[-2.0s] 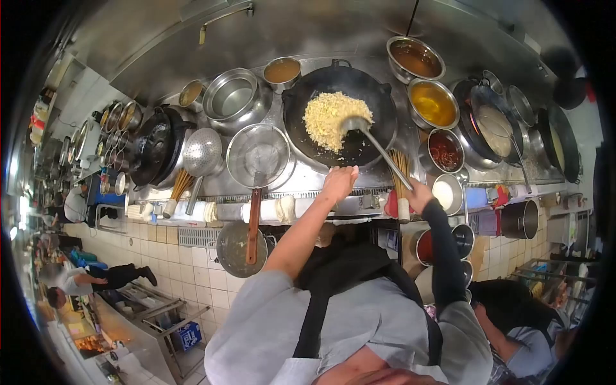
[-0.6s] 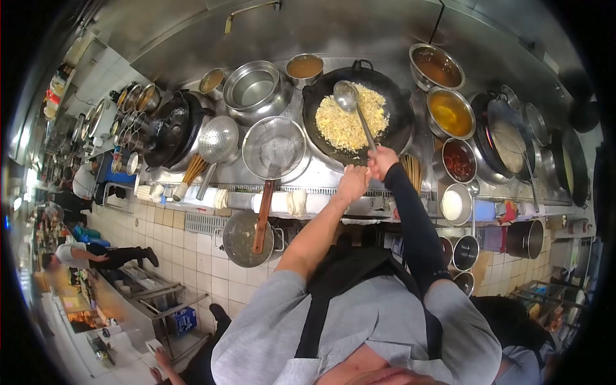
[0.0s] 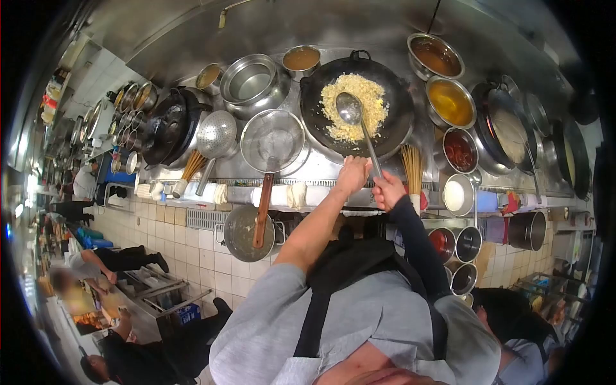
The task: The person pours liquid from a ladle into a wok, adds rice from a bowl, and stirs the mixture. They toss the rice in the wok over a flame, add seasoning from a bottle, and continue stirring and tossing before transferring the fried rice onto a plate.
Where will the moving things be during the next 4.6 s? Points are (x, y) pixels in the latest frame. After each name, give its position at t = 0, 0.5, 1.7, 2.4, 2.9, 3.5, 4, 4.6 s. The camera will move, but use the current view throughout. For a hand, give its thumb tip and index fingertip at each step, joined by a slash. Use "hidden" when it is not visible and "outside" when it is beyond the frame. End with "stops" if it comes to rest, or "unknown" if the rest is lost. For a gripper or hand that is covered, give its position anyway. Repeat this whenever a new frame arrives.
black wok: (357, 109) (358, 108) (360, 133) (359, 118) (357, 108) stops
long-handled metal ladle: (365, 135) (379, 106) (390, 177) (392, 138) (405, 148) (375, 117) (398, 111) (386, 161)
pink cloth: (366, 165) (364, 167) (372, 187) (373, 184) (366, 165) (367, 165) (367, 165) (370, 171)
egg fried rice: (354, 108) (354, 111) (364, 138) (356, 110) (355, 110) (355, 109) (356, 107) (359, 114)
left hand: (368, 165)/(365, 164) (367, 169)/(362, 169) (379, 175)/(367, 176) (375, 187)/(367, 186) (371, 165)/(362, 168) (371, 164)/(363, 167) (371, 164)/(362, 167) (373, 171)/(364, 174)
right hand: (375, 178)/(375, 178) (381, 142)/(387, 135) (448, 238)/(440, 221) (418, 186)/(419, 171) (435, 190)/(433, 172) (388, 161)/(393, 144) (401, 151)/(402, 141) (419, 215)/(417, 189)

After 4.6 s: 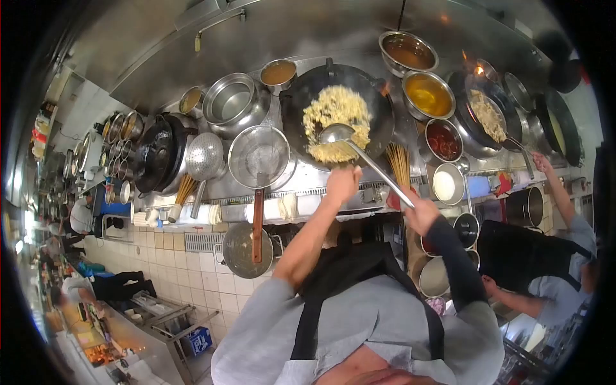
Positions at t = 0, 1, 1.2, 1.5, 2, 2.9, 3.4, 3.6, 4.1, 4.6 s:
black wok: (337, 116) (340, 135) (335, 132) (333, 114) (334, 114) (340, 125) (338, 114) (338, 115) (338, 114) (339, 138)
long-handled metal ladle: (369, 162) (371, 134) (372, 161) (382, 172) (363, 159) (380, 167) (394, 160) (358, 124) (352, 118) (379, 177)
pink cloth: (356, 173) (359, 202) (356, 183) (352, 169) (351, 168) (358, 183) (355, 168) (355, 168) (355, 168) (354, 183)
egg fried rice: (337, 119) (333, 110) (327, 129) (331, 114) (326, 109) (340, 134) (339, 118) (334, 113) (334, 114) (339, 141)
left hand: (359, 173)/(351, 177) (361, 207)/(356, 205) (360, 183)/(352, 185) (355, 169)/(349, 170) (355, 169)/(350, 171) (362, 180)/(352, 181) (357, 169)/(351, 171) (358, 168)/(350, 170) (358, 167)/(351, 170) (359, 175)/(347, 178)
right hand: (409, 208)/(403, 184) (398, 187)/(400, 171) (392, 223)/(398, 205) (412, 221)/(414, 198) (396, 196)/(394, 177) (421, 197)/(415, 184) (430, 197)/(424, 176) (372, 164)/(374, 144) (367, 158)/(370, 139) (436, 215)/(430, 208)

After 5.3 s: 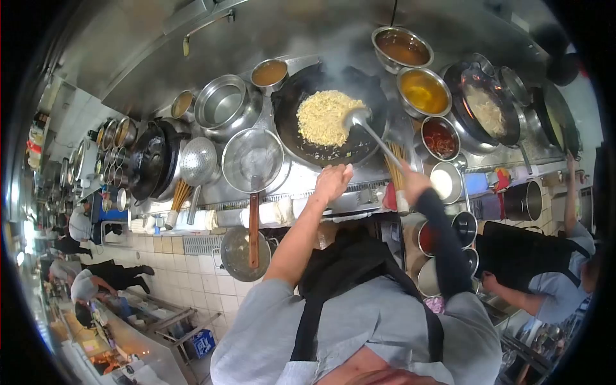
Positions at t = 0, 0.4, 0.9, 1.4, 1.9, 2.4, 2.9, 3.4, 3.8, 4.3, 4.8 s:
black wok: (330, 116) (336, 111) (340, 111) (333, 122) (329, 139) (330, 114) (335, 113) (336, 114) (335, 149) (334, 126) (333, 115)
long-handled metal ladle: (378, 141) (365, 158) (369, 164) (355, 171) (362, 146) (349, 127) (342, 121) (351, 123) (380, 189) (378, 161) (336, 135)
pink cloth: (347, 171) (349, 170) (352, 170) (349, 181) (345, 210) (346, 170) (347, 171) (348, 171) (357, 197) (350, 193) (346, 171)
egg fried rice: (328, 117) (331, 109) (338, 108) (334, 125) (327, 109) (328, 111) (332, 111) (333, 113) (338, 146) (333, 111) (329, 109)
left hand: (352, 170)/(343, 174) (350, 172)/(345, 169) (354, 174)/(351, 168) (351, 178)/(344, 182) (347, 210)/(342, 208) (351, 169)/(343, 175) (351, 168)/(343, 173) (352, 168)/(344, 173) (357, 183)/(348, 187) (353, 195)/(346, 197) (350, 171)/(343, 174)
right hand: (410, 186)/(404, 161) (399, 190)/(391, 172) (399, 196)/(393, 174) (387, 213)/(385, 192) (387, 200)/(389, 185) (362, 170)/(366, 150) (362, 162)/(362, 144) (372, 160)/(372, 143) (438, 235)/(427, 224) (411, 212)/(407, 193) (354, 175)/(358, 156)

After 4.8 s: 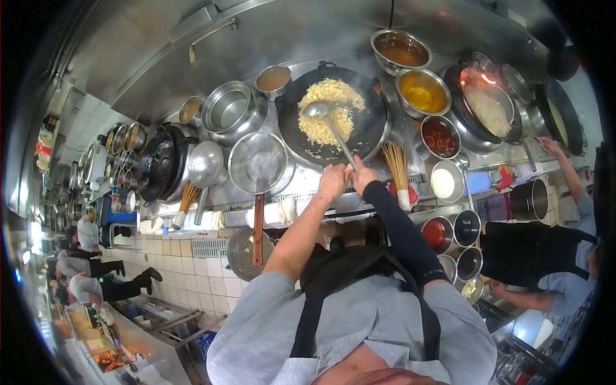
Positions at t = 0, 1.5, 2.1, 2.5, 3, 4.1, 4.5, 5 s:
black wok: (332, 116) (333, 147) (331, 120) stops
long-handled metal ladle: (336, 136) (377, 173) (386, 171) (353, 125) (334, 127) (331, 132) (397, 140) (375, 139)
pink cloth: (346, 171) (354, 188) (347, 176) (344, 170) (342, 169) (348, 202) stops
egg fried rice: (328, 112) (337, 138) (330, 123) (333, 120) (333, 115) (335, 119) (340, 120) (340, 116)
left hand: (350, 170)/(343, 174) (354, 175)/(346, 179) (352, 175)/(344, 179) (340, 184)/(344, 165) (337, 177)/(338, 166) (308, 201)/(292, 187) (303, 210)/(275, 203) (285, 201)/(294, 199)
right hand: (354, 175)/(358, 156) (429, 216)/(419, 198) (434, 208)/(429, 186) (372, 152)/(370, 151) (353, 153)/(347, 151) (352, 165)/(352, 149) (436, 171)/(430, 156) (400, 168)/(397, 153)

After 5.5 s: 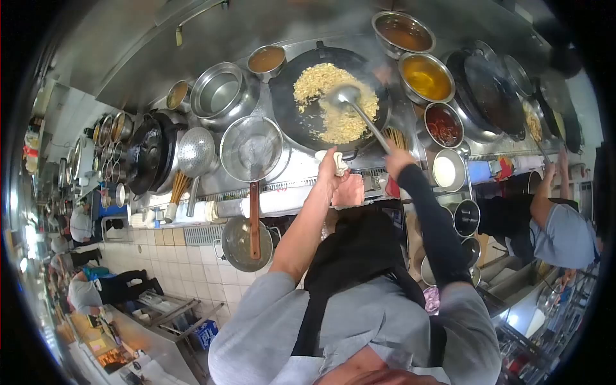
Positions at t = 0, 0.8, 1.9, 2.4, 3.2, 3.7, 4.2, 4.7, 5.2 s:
black wok: (330, 101) (331, 108) (340, 133) (331, 117) (327, 149) (351, 207) (366, 346) (353, 360) (326, 329)
long-handled metal ladle: (366, 119) (370, 165) (376, 132) (372, 134) (335, 190) (353, 290) outside outside (372, 376)
rolled white cloth: (333, 161) (332, 168) (347, 207) (322, 191) (289, 204) (289, 262) (307, 338) (303, 359) (265, 334)
egg fried rice: (334, 101) (328, 124) (329, 98) (326, 96) (331, 144) (351, 197) (376, 332) (359, 345) (327, 324)
left hand: (335, 147)/(342, 156) (335, 163)/(339, 164) (354, 202)/(360, 200) (334, 179)/(335, 179) (300, 202)/(301, 203) (299, 256)/(297, 257) (311, 334)/(312, 334) (306, 353)/(306, 351) (271, 328)/(272, 327)
right hand: (387, 157)/(389, 144) (403, 199)/(402, 182) (413, 181)/(409, 163) (408, 191)/(407, 170) (345, 217)/(335, 214) (338, 326)/(334, 316) outside outside (344, 367)/(350, 372)

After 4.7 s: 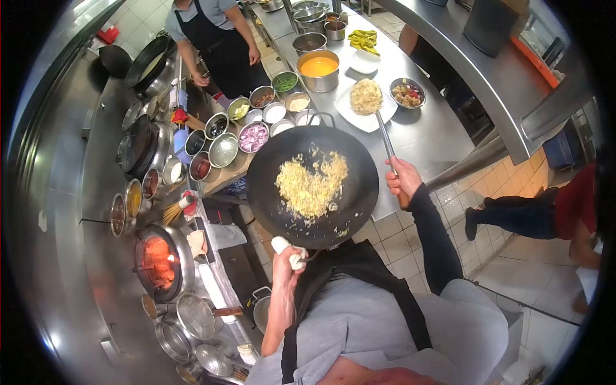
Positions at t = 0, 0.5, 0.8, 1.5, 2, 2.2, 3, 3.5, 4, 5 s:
black wok: (313, 187) (290, 235) (291, 251) (261, 233) (261, 250) (286, 260) (302, 222) (294, 247) (258, 230) (288, 268)
long-handled metal ladle: (383, 135) (369, 140) (371, 141) (287, 235) (297, 235) (304, 264) (388, 128) (387, 119) (288, 231) (342, 206)
rolled white cloth: (289, 253) (285, 297) (290, 310) (266, 288) (294, 310) (291, 306) (296, 285) (292, 302) (264, 283) (285, 314)
egg fried rice: (311, 185) (290, 232) (292, 244) (263, 225) (250, 214) (287, 236) (364, 109) stops
left hand: (296, 249)/(299, 250) (290, 292)/(292, 291) (293, 304)/(297, 303) (271, 288)/(270, 287) (300, 306)/(295, 302) (295, 301)/(297, 302) (302, 280)/(305, 279) (296, 296)/(300, 296) (263, 277)/(264, 281) (288, 308)/(288, 309)
right hand: (392, 158)/(387, 163) (374, 179)/(380, 168) (390, 189)/(395, 171) (346, 268)/(339, 252) (328, 273)/(326, 267) (322, 265)/(315, 272) (384, 154)/(384, 156) (392, 164)/(398, 153) (330, 269)/(328, 254) (365, 221)/(356, 227)

